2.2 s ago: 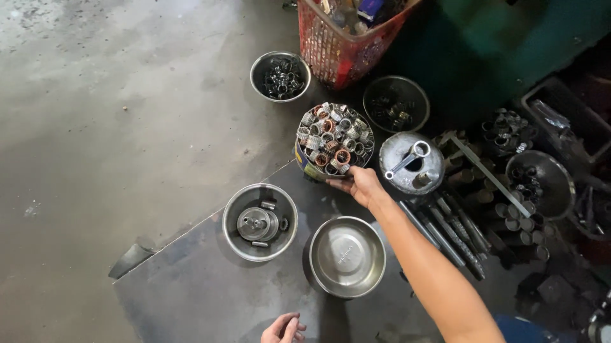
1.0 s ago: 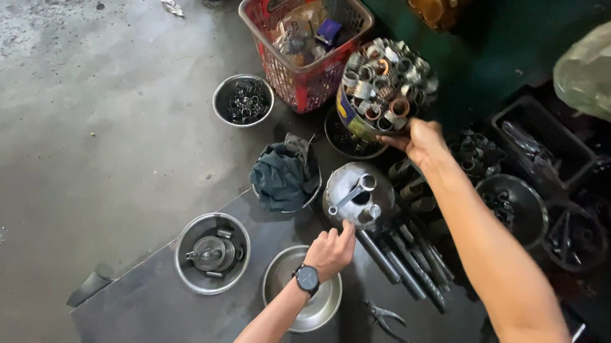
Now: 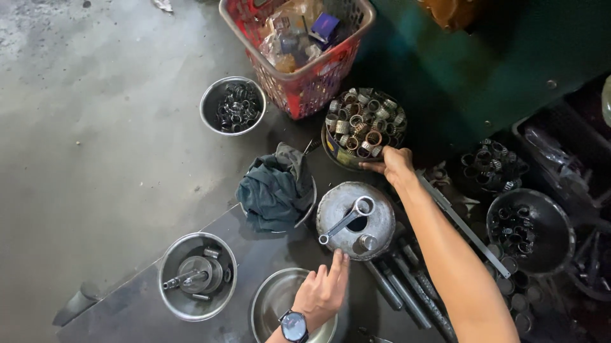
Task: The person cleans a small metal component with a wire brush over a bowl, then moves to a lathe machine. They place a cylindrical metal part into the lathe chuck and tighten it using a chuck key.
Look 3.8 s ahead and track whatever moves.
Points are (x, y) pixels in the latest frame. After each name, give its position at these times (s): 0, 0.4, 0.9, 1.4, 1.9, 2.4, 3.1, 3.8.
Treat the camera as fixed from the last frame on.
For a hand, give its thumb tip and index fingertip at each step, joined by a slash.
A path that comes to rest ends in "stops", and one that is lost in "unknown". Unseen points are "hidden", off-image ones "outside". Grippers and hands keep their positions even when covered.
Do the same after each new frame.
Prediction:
empty steel bowl: (284, 305) (284, 305) (284, 305) (284, 305) (301, 303) (412, 302) (388, 121) (386, 123)
left hand: (336, 282)/(342, 255) (336, 279)/(342, 254) (335, 279)/(342, 253) (334, 278)/(341, 252) (346, 263)/(357, 239) (339, 281)/(351, 270) (363, 273)/(377, 251) (363, 276)/(377, 250)
right hand: (383, 149)/(377, 149) (390, 141)/(383, 140) (383, 148)/(372, 149) (403, 148)/(399, 150) outside/(318, 339) (513, 329)/(505, 325) (421, 150)/(417, 149) (430, 147)/(431, 150)

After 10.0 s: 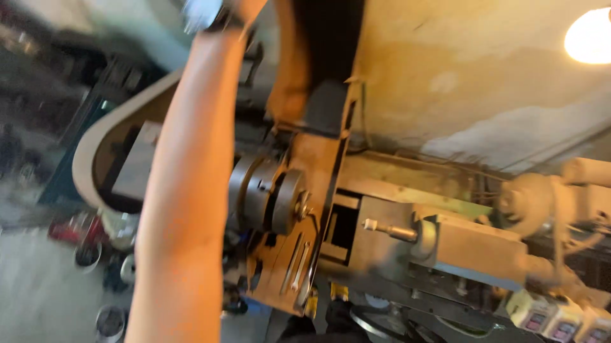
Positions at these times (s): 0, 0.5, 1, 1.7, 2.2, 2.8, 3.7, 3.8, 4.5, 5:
steel connecting rod: hidden (260, 117) (230, 195) (264, 279) (278, 281) (296, 282) (265, 270) (271, 268) (273, 270) (264, 271)
curved green hinged chuck guard: (317, 62) (291, 118) stops
left hand: (256, 18)/outside (254, 122)/(239, 114) (226, 196)/(216, 186) (269, 286)/(269, 289) (312, 300)/(317, 298) (286, 296)/(286, 301) (258, 281)/(262, 276) (263, 282)/(261, 267) (264, 287)/(263, 265) (253, 282)/(257, 285)
right hand: (392, 184)/(394, 172) outside/(362, 322) (286, 313)/(287, 295) (293, 287)/(287, 266) (295, 244)/(297, 232) (307, 214)/(310, 209) (278, 276)/(272, 254) (278, 279)/(273, 251) (279, 280)/(275, 252) (285, 271)/(277, 259)

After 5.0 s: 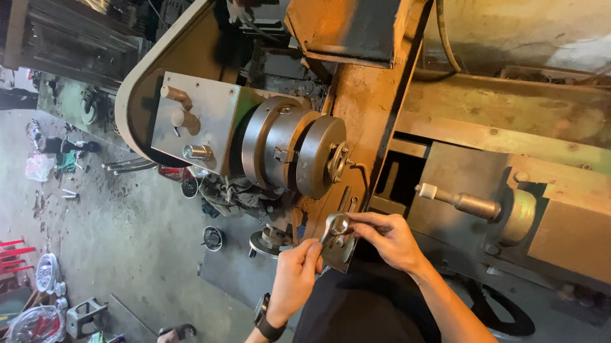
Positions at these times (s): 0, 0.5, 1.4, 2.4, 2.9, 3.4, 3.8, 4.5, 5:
steel connecting rod: (332, 231) (332, 230) (273, 183) (302, 179) (299, 175) (283, 182) (282, 180) (287, 183) (284, 188)
round lathe chuck: (293, 149) (293, 149) (293, 149) (280, 155) (285, 167) (290, 162) stops
left hand: (320, 246)/(325, 247) (313, 243)/(329, 251) (270, 190)/(277, 177) (310, 181)/(307, 171) (310, 179)/(310, 169) (298, 185)/(301, 170) (297, 184)/(300, 170) (305, 186)/(305, 167) (301, 190)/(302, 177)
right hand: (358, 229)/(348, 215) (353, 234)/(344, 210) (378, 213)/(376, 221) (356, 228)/(350, 226) (330, 209)/(341, 177) (317, 205)/(341, 152) (318, 205)/(339, 153) stops

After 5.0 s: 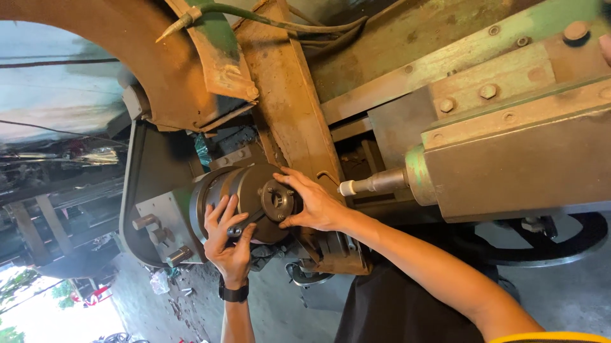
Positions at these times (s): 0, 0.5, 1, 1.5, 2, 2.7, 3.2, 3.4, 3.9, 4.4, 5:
steel connecting rod: (235, 232) (237, 236) (233, 241) (249, 169) (258, 182) (271, 201) (264, 205) (261, 204) hidden hidden hidden
round lathe chuck: (244, 203) (244, 206) (239, 215) (221, 236) (198, 267) stops
left hand: (254, 224)/(245, 214) (260, 226)/(252, 218) (259, 231)/(246, 216) (299, 176)/(295, 172) (306, 166)/(298, 159) (312, 201)/(303, 187) (309, 204)/(296, 186) (307, 202)/(295, 183) (310, 206)/(299, 182) (304, 212)/(299, 182) (312, 213)/(306, 192)
right hand: (283, 229)/(275, 175) (285, 230)/(277, 175) (285, 232)/(278, 177) (297, 220)/(292, 173) (309, 199)/(309, 171) (306, 197)/(298, 165) (303, 196)/(296, 158) (304, 195)/(294, 162) (319, 187)/(313, 166) (318, 170)/(318, 157) (294, 178)/(294, 153)

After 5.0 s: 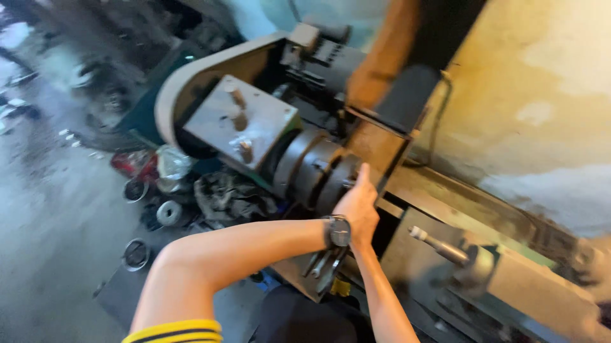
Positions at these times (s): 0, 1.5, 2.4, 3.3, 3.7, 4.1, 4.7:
round lathe chuck: (317, 173) (317, 173) (365, 179) (360, 171) (364, 179) (363, 171) (358, 166)
small steel wrench: (322, 264) (382, 224) (399, 213) (401, 214) (396, 199) (393, 206) (406, 207)
left hand: (359, 220)/(364, 205) (322, 274)/(323, 271) (365, 141)/(352, 127) (338, 174)/(329, 151) (359, 146)/(356, 128) (357, 142)/(346, 128) (336, 169)/(327, 150)
right hand: (360, 190)/(365, 179) (366, 235)/(377, 231) (386, 230)/(404, 208) (390, 225)/(396, 214) (383, 225)/(397, 206) (377, 221)/(393, 208) (392, 222)/(404, 204)

